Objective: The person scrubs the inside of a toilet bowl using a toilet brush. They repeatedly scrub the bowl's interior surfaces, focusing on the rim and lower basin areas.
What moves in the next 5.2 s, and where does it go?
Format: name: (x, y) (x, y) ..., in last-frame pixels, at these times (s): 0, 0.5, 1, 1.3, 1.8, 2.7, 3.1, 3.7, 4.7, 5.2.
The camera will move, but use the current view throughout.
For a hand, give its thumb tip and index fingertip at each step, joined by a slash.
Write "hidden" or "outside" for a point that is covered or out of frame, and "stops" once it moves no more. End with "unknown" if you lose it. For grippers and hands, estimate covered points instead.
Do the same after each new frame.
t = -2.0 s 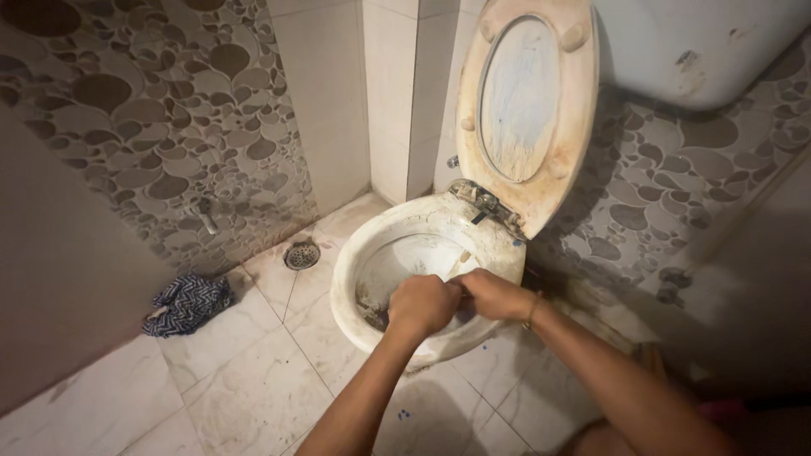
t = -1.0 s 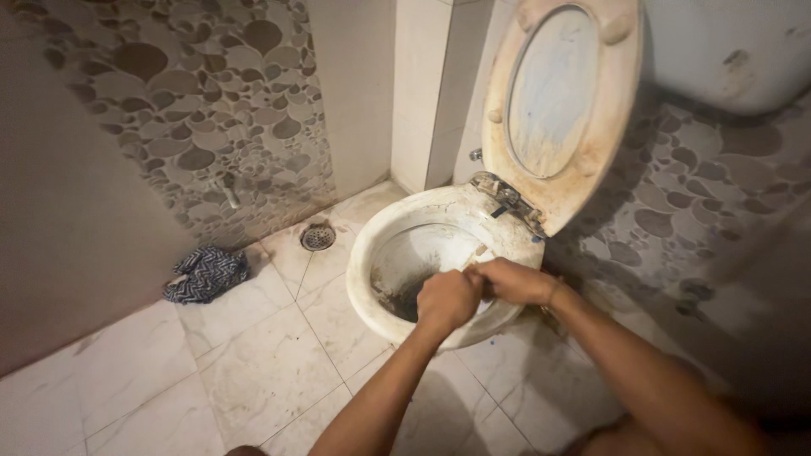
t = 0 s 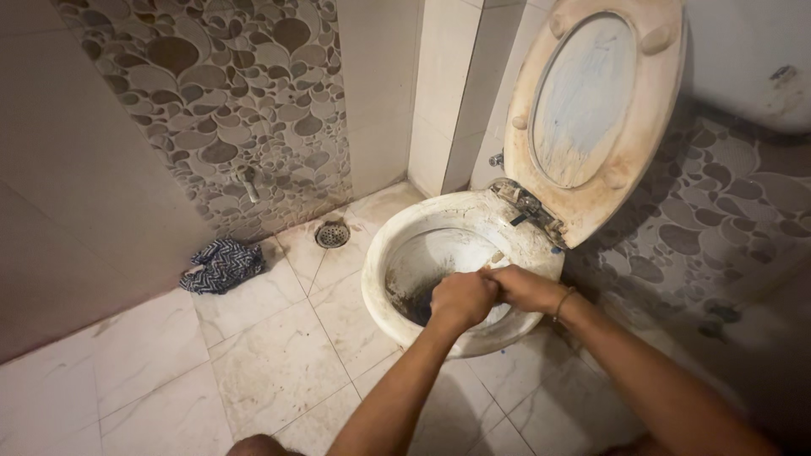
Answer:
toilet brush with orange handle: (494, 291) (484, 307) (462, 322) (491, 309) (432, 321) (435, 330) (439, 323) (437, 315) (469, 327) (485, 315)
left hand: (492, 283)/(479, 295) (480, 304)/(472, 301) (471, 302)/(462, 303) (489, 303)/(474, 307) (455, 293)/(421, 295) (445, 302)/(426, 304) (454, 296)/(432, 303) (462, 286)/(439, 291) (481, 307)/(459, 310) (488, 310)/(465, 310)
right hand: (484, 286)/(476, 290) (479, 298)/(474, 292) (469, 309)/(465, 303) (488, 310)/(482, 301) (438, 311)/(433, 309) (442, 320)/(440, 316) (448, 310)/(443, 302) (447, 301)/(445, 301) (465, 319)/(467, 315) (487, 322)/(474, 314)

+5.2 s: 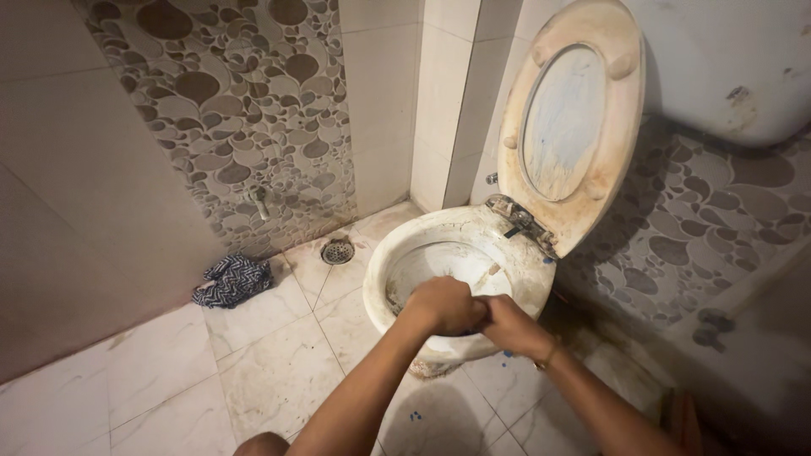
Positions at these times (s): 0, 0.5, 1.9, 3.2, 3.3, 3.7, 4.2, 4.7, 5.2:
toilet brush with orange handle: (479, 317) (486, 320) hidden hidden (451, 330) (437, 326) stops
left hand: (481, 310)/(460, 311) (479, 315)/(462, 316) (467, 318)/(449, 316) (471, 315)/(453, 316) (471, 309)/(453, 312) (465, 300)/(439, 303) (461, 312)/(435, 298) (461, 311)/(443, 301) (464, 315)/(440, 304)
right hand: (482, 324)/(470, 317) (481, 323)/(478, 318) (466, 327)/(462, 319) (469, 325)/(464, 320) (460, 320)/(456, 316) (444, 316)/(439, 317) (440, 313)/(437, 306) (445, 316)/(443, 314) (446, 321)/(443, 316)

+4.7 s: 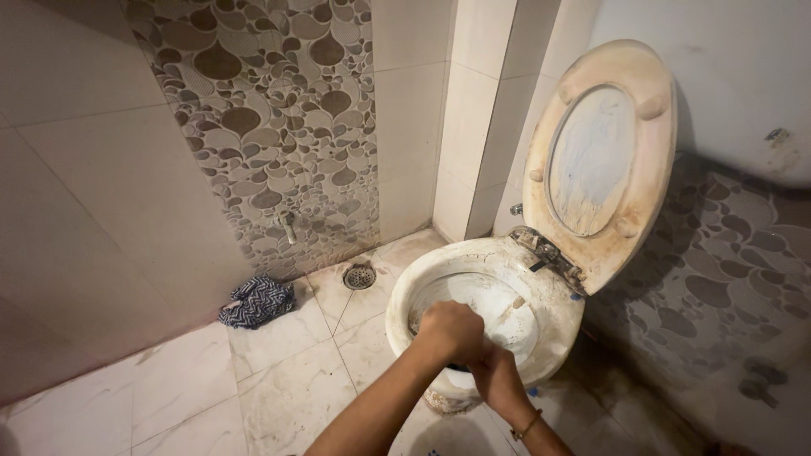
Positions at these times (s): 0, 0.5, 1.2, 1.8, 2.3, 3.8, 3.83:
toilet brush with orange handle: (460, 365) (456, 364) (451, 362) (435, 349) (427, 353) stops
left hand: (484, 352)/(464, 340) (486, 357)/(462, 344) (479, 351)/(453, 336) (461, 332)/(443, 321) (443, 334)/(434, 324) (454, 331)/(441, 318) (455, 331)/(442, 318)
right hand: (466, 355)/(464, 353) (467, 361)/(465, 355) (461, 352)/(464, 350) (449, 339)/(451, 339) (439, 339)/(441, 336) (439, 327)/(442, 331) (440, 328)/(443, 333)

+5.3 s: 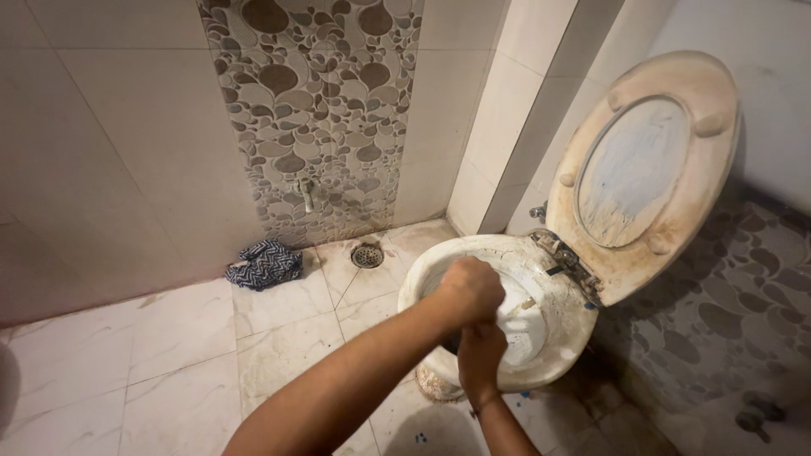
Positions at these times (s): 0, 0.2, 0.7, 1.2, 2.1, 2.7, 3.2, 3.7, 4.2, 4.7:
toilet brush with orange handle: (452, 342) (449, 340) hidden hidden hidden (467, 273) (492, 278) (445, 321) (451, 330) (482, 351)
left hand: (483, 325)/(477, 306) (482, 317)/(474, 301) (473, 306)/(468, 302) (466, 303)/(458, 303) (468, 301)/(457, 303) (457, 293)/(446, 294) (477, 290)/(467, 287) (458, 289)/(445, 292) (453, 308)/(437, 307) (497, 334)/(481, 331)
right hand: (468, 317)/(464, 321) (464, 310)/(460, 316) (467, 311)/(464, 311) (456, 310)/(455, 314) (453, 306)/(449, 310) (448, 303)/(449, 296) (470, 291)/(475, 273) (450, 294)/(445, 287) (439, 319)/(442, 321) (490, 342)/(483, 340)

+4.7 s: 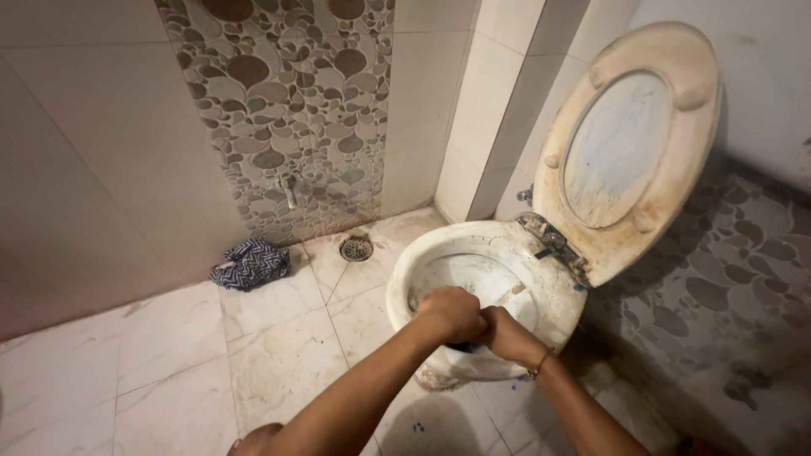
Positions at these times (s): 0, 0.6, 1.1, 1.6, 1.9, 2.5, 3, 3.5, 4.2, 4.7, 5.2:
toilet brush with orange handle: (466, 345) (479, 347) (501, 343) (496, 342) (500, 338) (509, 327) (509, 337) (511, 343) (516, 335) (509, 336) (504, 342)
left hand: (479, 328)/(463, 325) (493, 318)/(474, 316) (504, 333)/(486, 344) (502, 346)/(489, 347) (501, 328)/(487, 329) (512, 330)/(494, 329) (512, 327)/(494, 330) (515, 341)/(495, 342) (518, 332)/(497, 333) (510, 342)/(495, 344) (501, 336)/(484, 344)
right hand: (474, 335)/(467, 332) (485, 331)/(486, 329) (514, 343)/(505, 345) (503, 343)/(485, 337) (498, 333)/(491, 333) (511, 328)/(501, 324) (511, 329)/(504, 329) (518, 336)/(504, 337) (520, 332)/(510, 326) (514, 340)/(503, 338) (511, 341)/(503, 341)

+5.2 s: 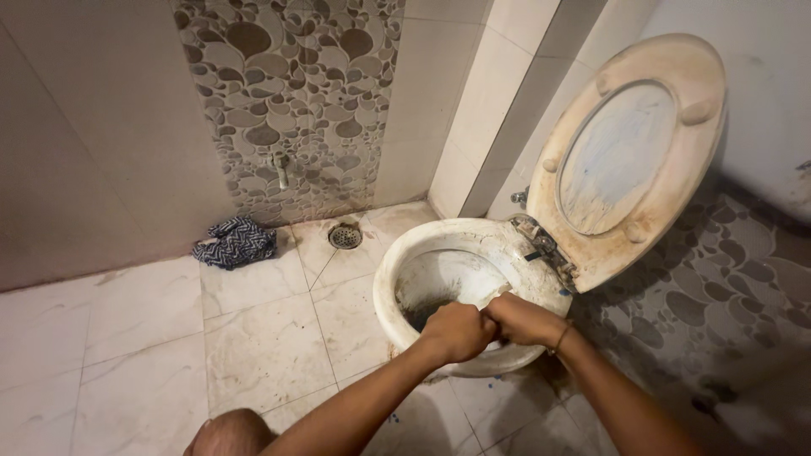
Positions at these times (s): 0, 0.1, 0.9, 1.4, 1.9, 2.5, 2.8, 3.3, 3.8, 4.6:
toilet brush with orange handle: (494, 329) (498, 328) (503, 316) (511, 317) (494, 330) (443, 327) (434, 328) (437, 319) (434, 319) (440, 327)
left hand: (493, 323)/(475, 330) (492, 318)/(475, 326) (510, 318)/(490, 315) (510, 320)/(496, 324) (493, 327)/(471, 327) (452, 310)/(432, 303) (450, 301)/(437, 296) (448, 287)/(435, 284) stops
right hand: (501, 330)/(493, 329) (502, 325)/(493, 325) (502, 313)/(495, 311) (511, 321)/(504, 318) (493, 335)/(487, 326) (440, 316)/(442, 303) (439, 305)/(437, 302) (438, 293)/(436, 291) (439, 280)/(430, 275) (439, 293)/(436, 287)

